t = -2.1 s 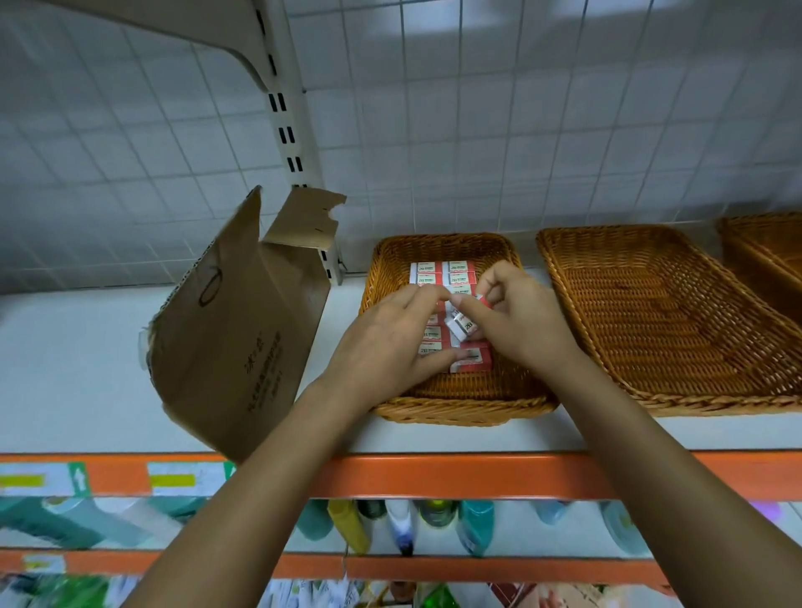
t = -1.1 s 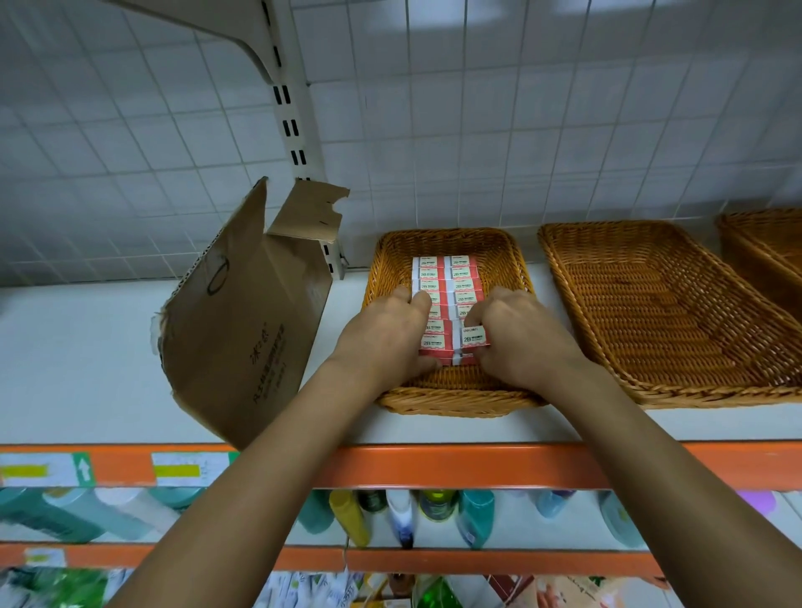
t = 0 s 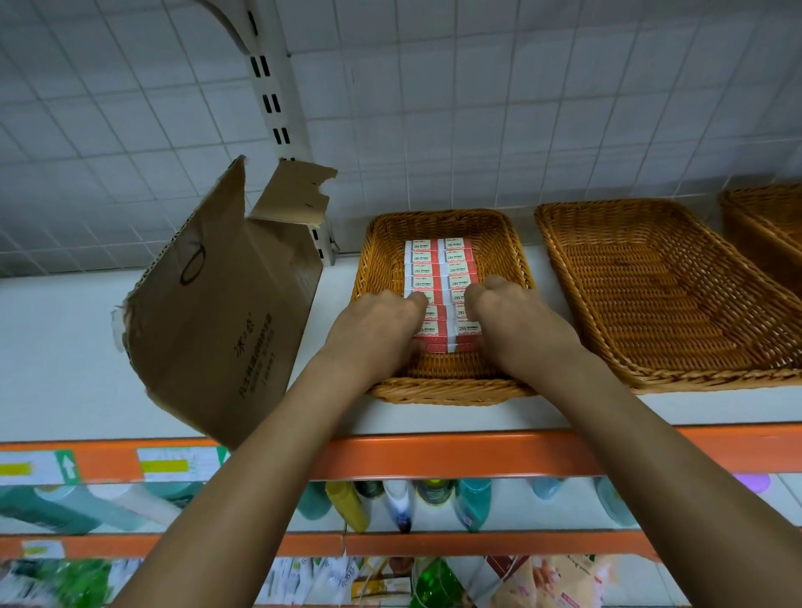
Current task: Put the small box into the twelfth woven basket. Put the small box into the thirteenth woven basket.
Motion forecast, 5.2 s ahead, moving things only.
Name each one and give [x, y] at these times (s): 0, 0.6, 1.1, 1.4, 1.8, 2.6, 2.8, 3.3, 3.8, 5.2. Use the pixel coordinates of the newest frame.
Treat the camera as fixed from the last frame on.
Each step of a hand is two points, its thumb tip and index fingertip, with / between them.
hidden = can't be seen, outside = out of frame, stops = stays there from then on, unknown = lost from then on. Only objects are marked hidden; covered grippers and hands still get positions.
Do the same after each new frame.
small red and white box: hidden hidden hidden hidden hidden hidden hidden outside outside [710, 360]
small red and white box: hidden hidden hidden hidden hidden hidden hidden outside outside [759, 298]
left hand: [428, 334]/[420, 302] [428, 332]/[433, 294] [529, 288]/[519, 259] [771, 283]/[742, 262] outside outside outside outside outside [712, 379]/[703, 323]
right hand: [471, 325]/[465, 294] [468, 328]/[465, 293] [535, 291]/[531, 259] [771, 298]/[772, 270] outside outside outside outside outside [725, 319]/[729, 306]

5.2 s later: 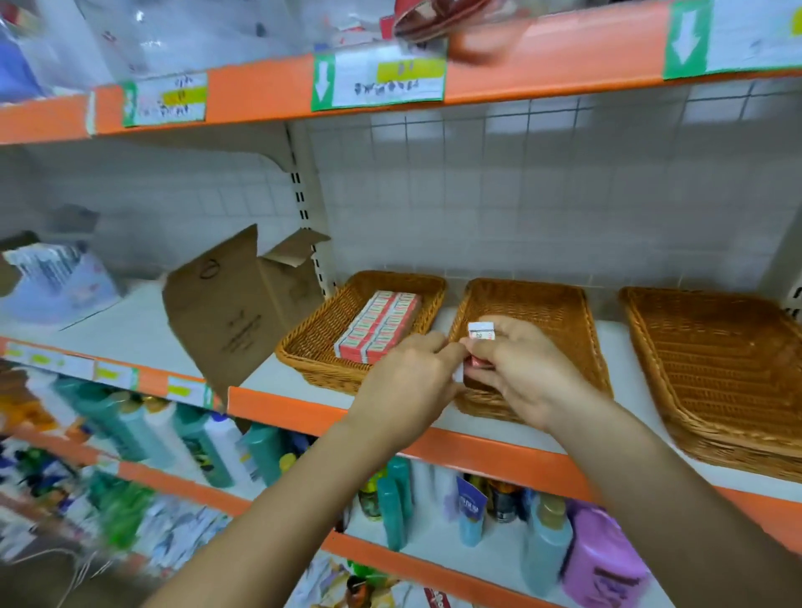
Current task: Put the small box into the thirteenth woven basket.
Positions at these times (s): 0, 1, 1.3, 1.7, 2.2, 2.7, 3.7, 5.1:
small red and white box: [459, 371] [368, 273] [374, 275] [369, 273] [359, 256] [369, 268] [375, 283] [372, 281]
small red and white box: [481, 333] [393, 273] [389, 278] [389, 285] [380, 278] [384, 281] stops
left hand: [456, 382]/[460, 348] [383, 284]/[387, 270] [393, 283]/[395, 280] [384, 281]/[386, 282] [378, 259]/[385, 251] [378, 278]/[385, 269] [381, 289]/[385, 285] [373, 286]/[378, 279]
right hand: [465, 345]/[456, 334] [394, 279]/[405, 277] [399, 284]/[405, 286] [403, 295]/[404, 293] [397, 282]/[407, 249] [398, 288]/[403, 266] [405, 296]/[410, 285] [407, 294]/[413, 286]

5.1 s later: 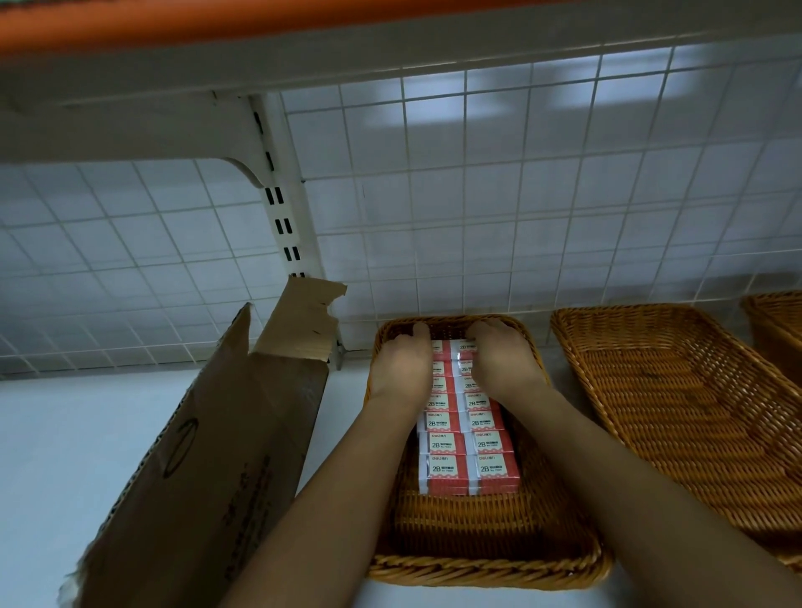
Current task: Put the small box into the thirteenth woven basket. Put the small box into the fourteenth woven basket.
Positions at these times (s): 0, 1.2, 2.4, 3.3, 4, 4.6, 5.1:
left hand: [417, 344]/[417, 331] outside outside outside outside outside outside
right hand: [469, 347]/[468, 332] outside outside outside outside outside outside

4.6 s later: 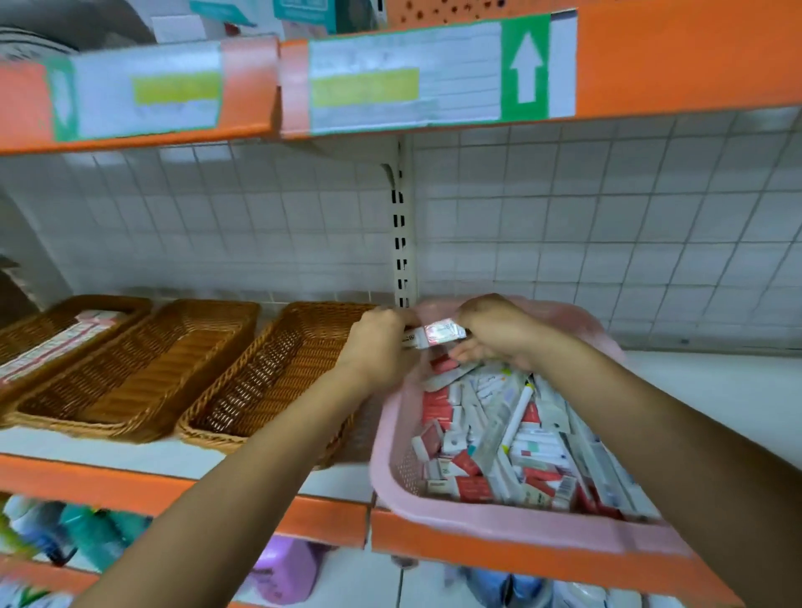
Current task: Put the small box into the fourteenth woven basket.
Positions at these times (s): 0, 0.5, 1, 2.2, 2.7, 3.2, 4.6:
small red and white box: [415, 337] [244, 369] [80, 419] [86, 329] [116, 318] [118, 318] [119, 326]
small red and white box: [444, 331] [259, 359] [108, 403] [94, 319] [111, 320] stops
left hand: [418, 342]/[423, 322] [212, 388]/[224, 358] [26, 434]/[32, 422] [40, 323]/[50, 303] [67, 316]/[76, 302] [69, 317]/[83, 299] [68, 324]/[83, 311]
right hand: [450, 318]/[440, 327] [252, 345]/[231, 349] [74, 395]/[63, 380] [64, 318]/[79, 315] [89, 317]/[102, 312] [86, 325]/[100, 316] [90, 329]/[107, 314]

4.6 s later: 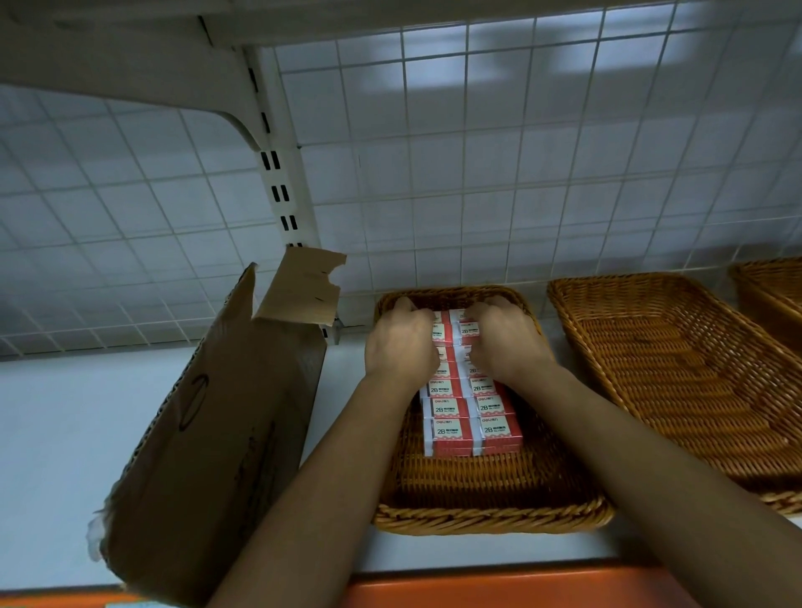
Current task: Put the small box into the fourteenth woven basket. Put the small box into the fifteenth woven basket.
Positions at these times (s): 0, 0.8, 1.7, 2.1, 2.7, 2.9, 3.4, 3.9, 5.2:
left hand: [433, 335]/[430, 314] [435, 334]/[429, 316] [432, 335]/[421, 319] [435, 335]/[424, 317] [502, 308]/[487, 279] [643, 297]/[607, 285] outside outside outside
right hand: [468, 338]/[467, 313] [455, 343]/[455, 309] [464, 339]/[467, 309] [464, 337]/[467, 308] [525, 313]/[523, 288] [640, 309]/[628, 286] outside outside outside

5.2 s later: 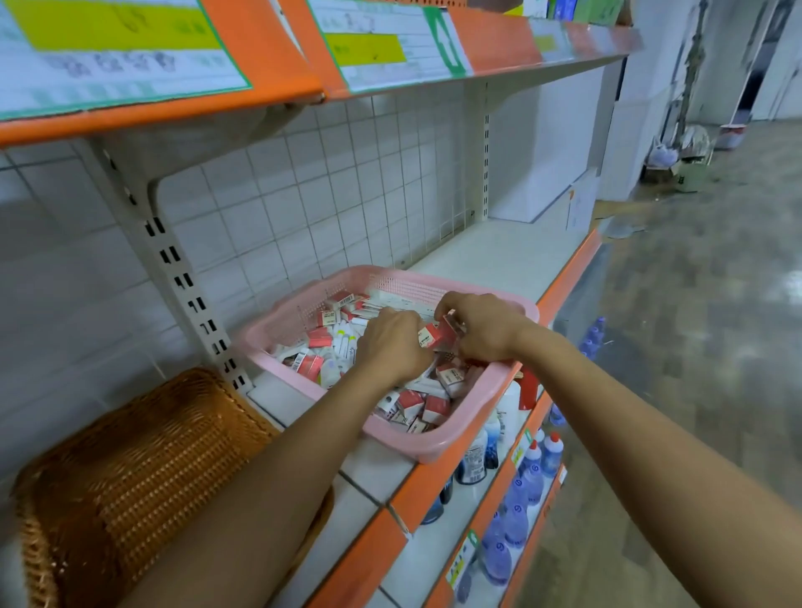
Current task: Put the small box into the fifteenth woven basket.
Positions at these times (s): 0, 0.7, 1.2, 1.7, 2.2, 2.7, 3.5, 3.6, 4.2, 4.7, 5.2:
small red and white box: [429, 336] [294, 461] outside hidden hidden hidden hidden hidden hidden hidden hidden
small red and white box: [454, 322] [352, 415] [35, 595] outside hidden outside outside hidden hidden hidden outside
left hand: [435, 345]/[419, 342] [301, 458]/[308, 410] outside outside unknown
right hand: [451, 340]/[437, 315] [339, 450]/[317, 386] outside outside unknown

